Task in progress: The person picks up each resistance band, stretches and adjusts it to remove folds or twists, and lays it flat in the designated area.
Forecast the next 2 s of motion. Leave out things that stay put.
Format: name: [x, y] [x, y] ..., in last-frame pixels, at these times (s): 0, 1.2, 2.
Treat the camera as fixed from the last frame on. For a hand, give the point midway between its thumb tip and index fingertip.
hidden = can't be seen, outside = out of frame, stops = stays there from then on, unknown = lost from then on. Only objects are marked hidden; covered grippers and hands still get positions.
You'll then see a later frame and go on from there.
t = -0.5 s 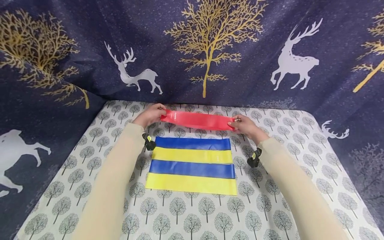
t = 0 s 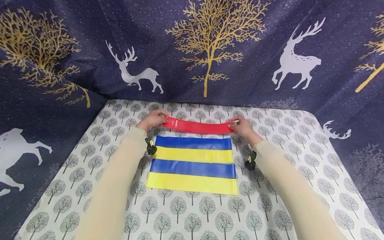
left hand: [167, 118] [160, 132] unknown

